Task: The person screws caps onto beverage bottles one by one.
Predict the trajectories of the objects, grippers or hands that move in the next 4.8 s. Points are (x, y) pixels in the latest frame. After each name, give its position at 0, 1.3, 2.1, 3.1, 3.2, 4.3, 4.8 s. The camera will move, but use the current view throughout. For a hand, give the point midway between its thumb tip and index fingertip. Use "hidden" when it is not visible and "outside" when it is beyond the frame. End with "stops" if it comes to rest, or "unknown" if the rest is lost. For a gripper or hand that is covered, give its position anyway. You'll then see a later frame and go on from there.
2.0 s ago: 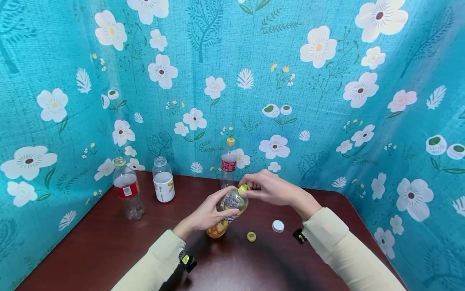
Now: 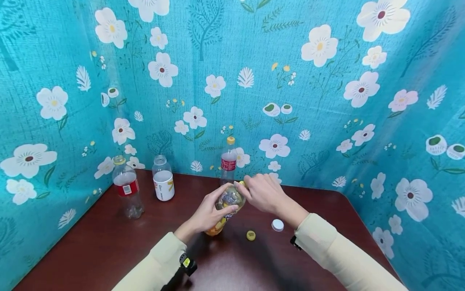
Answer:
iced tea bottle with yellow label: (225, 209) (224, 205) (217, 182) (213, 166) stops
yellow bottle cap: (240, 184) (239, 182) (218, 159) (212, 144) stops
white bottle cap: (278, 225) (278, 225) (278, 225) (278, 224) (278, 224) (277, 220) (275, 214)
left hand: (239, 195) (237, 193) (221, 169) (215, 153) (215, 153) (202, 157) (178, 160)
right hand: (247, 190) (239, 184) (264, 195) (277, 220) (277, 220) (277, 223) (275, 217)

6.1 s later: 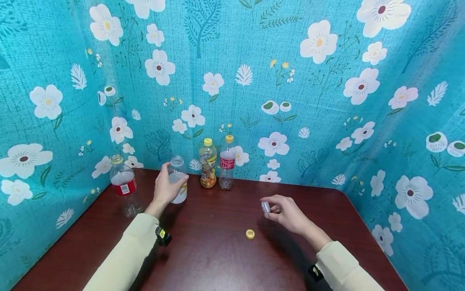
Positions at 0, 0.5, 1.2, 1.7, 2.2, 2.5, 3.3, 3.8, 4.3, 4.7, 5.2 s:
clear bottle with white label: (178, 180) (186, 184) (198, 190) (207, 195) (217, 201) (219, 204) (223, 206) (224, 207) stops
white bottle cap: (265, 207) (268, 202) (265, 196) (262, 193) (255, 188) (251, 187) (240, 190) (240, 192) (239, 193) (237, 193) (235, 190)
left hand: (181, 169) (191, 173) (206, 180) (215, 184) (227, 191) (230, 194) (237, 198) stops
right hand: (267, 209) (267, 204) (264, 198) (262, 196) (256, 190) (251, 189) (241, 192) (242, 194) (240, 194) (239, 195) (239, 189)

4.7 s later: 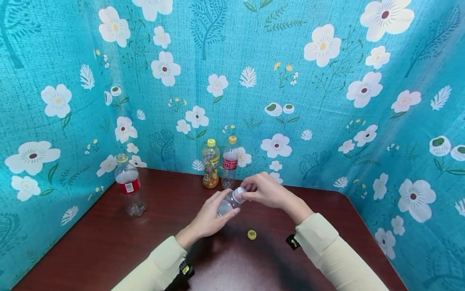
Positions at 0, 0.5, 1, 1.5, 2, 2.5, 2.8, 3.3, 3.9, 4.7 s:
right hand: (242, 196) (242, 189) (239, 191) (249, 185) (241, 192) (247, 191) (241, 189) (242, 193) stops

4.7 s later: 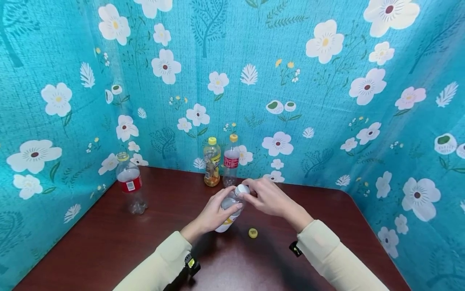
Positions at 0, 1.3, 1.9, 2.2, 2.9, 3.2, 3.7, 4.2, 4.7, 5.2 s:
clear bottle with white label: (230, 209) (207, 189) (195, 176) stops
white bottle cap: (243, 190) (212, 168) (196, 157) stops
empty cola bottle with red label and barcode: (130, 184) (130, 184) (130, 184) (130, 184) (130, 184) (130, 184) (130, 184) (128, 176) (152, 182) (155, 182)
left hand: (243, 196) (215, 175) (198, 163) (197, 160) (195, 159) (189, 168) (153, 171) (131, 167) (140, 179) (152, 189)
right hand: (244, 194) (247, 199) (257, 214) (260, 217) (262, 220) (259, 223) (258, 225) (257, 229) (254, 231) (254, 233)

